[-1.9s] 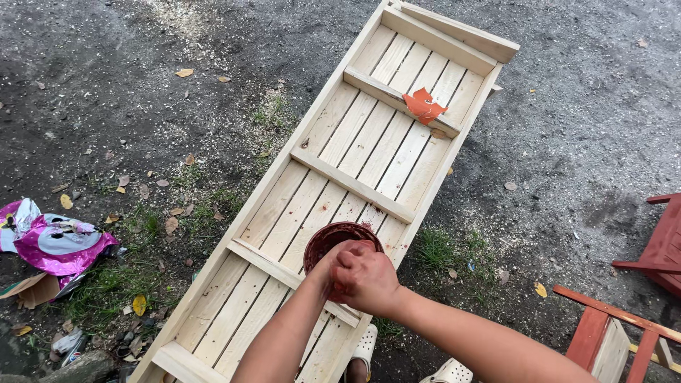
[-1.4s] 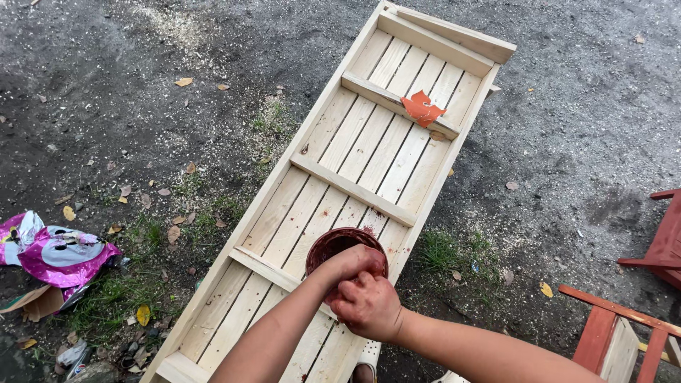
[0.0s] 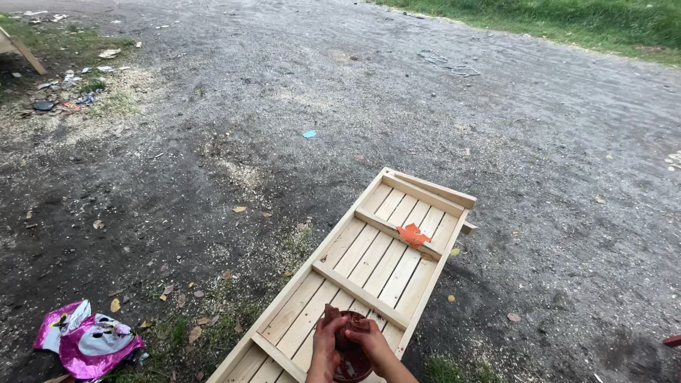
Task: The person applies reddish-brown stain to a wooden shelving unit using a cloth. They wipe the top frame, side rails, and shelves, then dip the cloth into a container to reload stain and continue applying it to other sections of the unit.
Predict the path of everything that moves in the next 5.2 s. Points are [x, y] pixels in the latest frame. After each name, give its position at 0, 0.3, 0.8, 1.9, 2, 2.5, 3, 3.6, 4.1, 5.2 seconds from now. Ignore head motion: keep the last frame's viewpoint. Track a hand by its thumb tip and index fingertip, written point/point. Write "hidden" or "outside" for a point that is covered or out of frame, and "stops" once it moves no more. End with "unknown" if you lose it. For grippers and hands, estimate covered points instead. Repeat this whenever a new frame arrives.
reddish-brown stain-soaked cloth: [343, 321] [347, 326] [366, 320] outside outside outside outside outside outside outside
left hand: [344, 318]/[336, 312] [344, 321]/[337, 312] [353, 313]/[345, 296] outside outside outside outside outside outside outside
right hand: [348, 332]/[356, 324] [355, 332]/[363, 317] [388, 317]/[383, 321] outside outside outside outside outside outside outside

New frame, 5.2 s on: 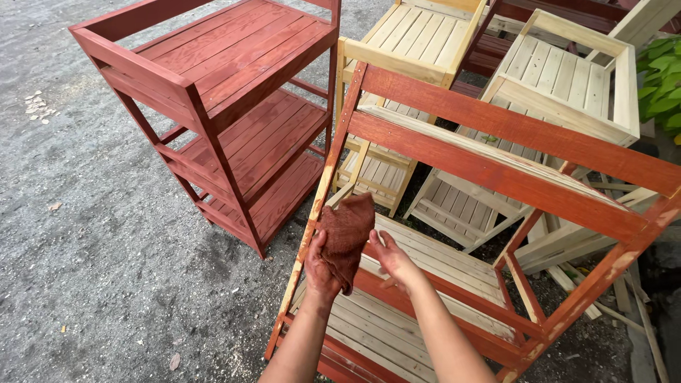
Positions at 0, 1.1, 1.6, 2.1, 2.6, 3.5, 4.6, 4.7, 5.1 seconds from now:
reddish-brown stain-soaked cloth: [346, 236] [309, 198] [341, 144] [365, 61] [335, 108] [338, 132] [322, 195] [317, 205] [308, 244]
left hand: [322, 231]/[338, 219] [298, 189]/[300, 180] [346, 153]/[338, 129] [362, 72]/[362, 37] [336, 101]/[335, 87] [337, 146]/[337, 117] [321, 211]/[328, 189] [318, 221]/[323, 201] [309, 258]/[312, 240]
right hand: [372, 235]/[384, 235] [351, 178]/[342, 179] [379, 180]/[370, 183] [378, 191]/[369, 195] [397, 199]/[388, 203] [371, 187]/[362, 192] [351, 243]/[342, 245] [347, 250]/[339, 252] [333, 270]/[326, 273]

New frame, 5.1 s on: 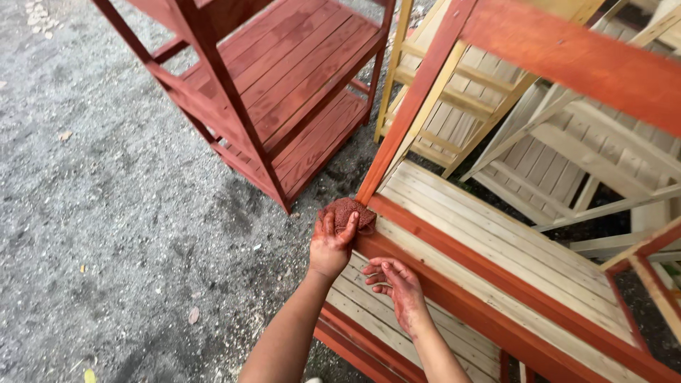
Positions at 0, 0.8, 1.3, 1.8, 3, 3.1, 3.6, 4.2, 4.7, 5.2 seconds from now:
reddish-brown stain-soaked cloth: [349, 216] [423, 80] [332, 260] [311, 302] [311, 330] [311, 326] [358, 254] [337, 281] [299, 343] [297, 360]
left hand: [349, 235]/[356, 212] [413, 112]/[431, 70] [336, 273]/[335, 252] [315, 315]/[314, 298] [304, 324]/[295, 318] [307, 319]/[297, 313] [349, 245]/[341, 240] [337, 284]/[326, 274] [290, 331]/[287, 332] [285, 348]/[277, 349]
right hand: [386, 264]/[374, 263] [383, 285]/[371, 284] [370, 313]/[360, 312] [340, 330]/[332, 329] [350, 343]/[343, 341] [352, 341]/[345, 338] [391, 317]/[381, 311] [391, 326]/[381, 319] [364, 361]/[356, 354] [384, 359]/[376, 350]

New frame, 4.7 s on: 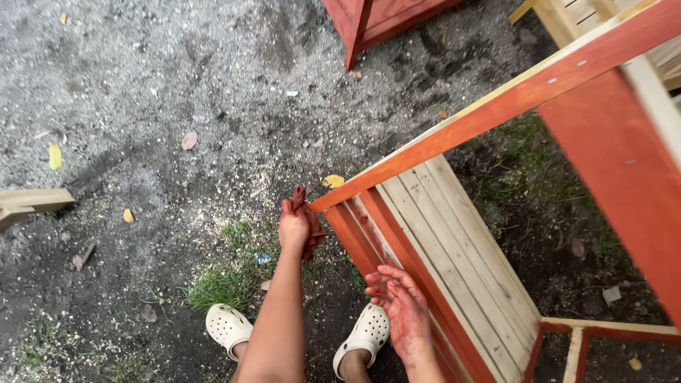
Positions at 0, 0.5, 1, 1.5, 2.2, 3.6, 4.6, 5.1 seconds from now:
reddish-brown stain-soaked cloth: [305, 221] [296, 238] [433, 149] outside hidden hidden hidden hidden
left hand: [300, 203]/[295, 203] [288, 219]/[277, 216] [428, 118]/[415, 113] outside unknown
right hand: [392, 283]/[383, 270] [426, 296]/[415, 278] [485, 279]/[468, 257] outside/[673, 176] unknown

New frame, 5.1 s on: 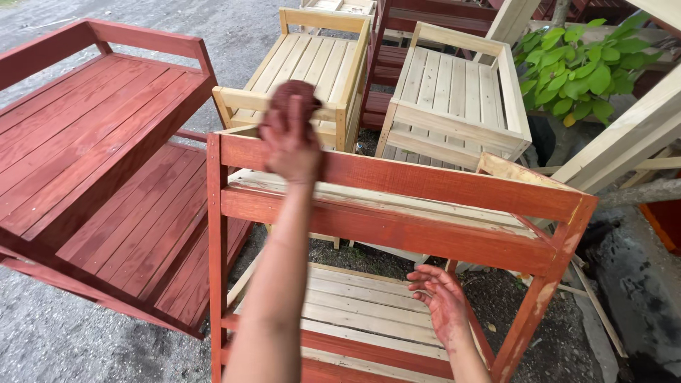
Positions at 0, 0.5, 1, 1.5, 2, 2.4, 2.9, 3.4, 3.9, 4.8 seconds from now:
reddish-brown stain-soaked cloth: [292, 112] [567, 157] [441, 150] [197, 146] [308, 209] [491, 248] [413, 238] [244, 204] [208, 301] [395, 352]
left hand: [305, 120]/[294, 94] [582, 186]/[608, 151] [433, 180]/[457, 154] [210, 162]/[183, 137] [323, 214]/[302, 196] [510, 280]/[519, 247] [417, 259]/[433, 235] [254, 213]/[244, 192] [204, 304]/[196, 286] [421, 359]/[413, 346]
right hand: [428, 282]/[420, 269] [513, 311]/[505, 296] [480, 290]/[470, 277] [435, 297]/[425, 284] [447, 309]/[438, 296] [528, 330]/[520, 313] [521, 323]/[510, 310] [459, 325]/[452, 313] [426, 341]/[419, 332] [506, 377]/[495, 363]

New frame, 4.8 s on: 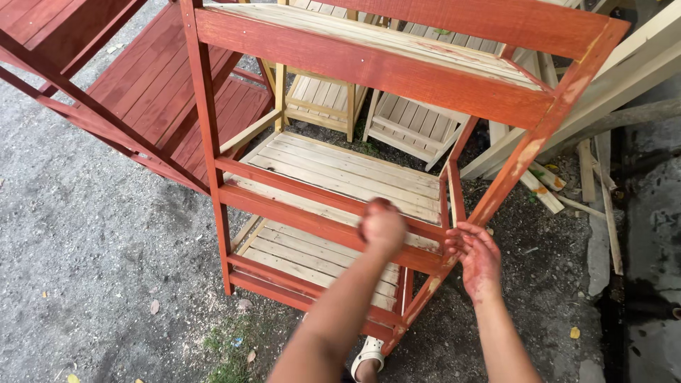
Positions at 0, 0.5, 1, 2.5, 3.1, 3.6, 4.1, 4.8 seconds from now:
reddish-brown stain-soaked cloth: [376, 215] [361, 208] [231, 169] [274, 176] [417, 226] [267, 176] [256, 169] [360, 245]
left hand: [397, 222]/[394, 213] [374, 201]/[379, 208] [235, 156]/[230, 157] [282, 184]/[264, 159] [427, 244]/[431, 218] [274, 178]/[264, 160] [262, 177]/[260, 155] [363, 263]/[373, 246]
right hand: [468, 236]/[462, 226] [468, 233]/[458, 224] [436, 246]/[431, 237] [469, 286]/[463, 276] [474, 267]/[469, 256] [413, 248]/[408, 239] [402, 256]/[398, 247] [412, 270]/[409, 259]

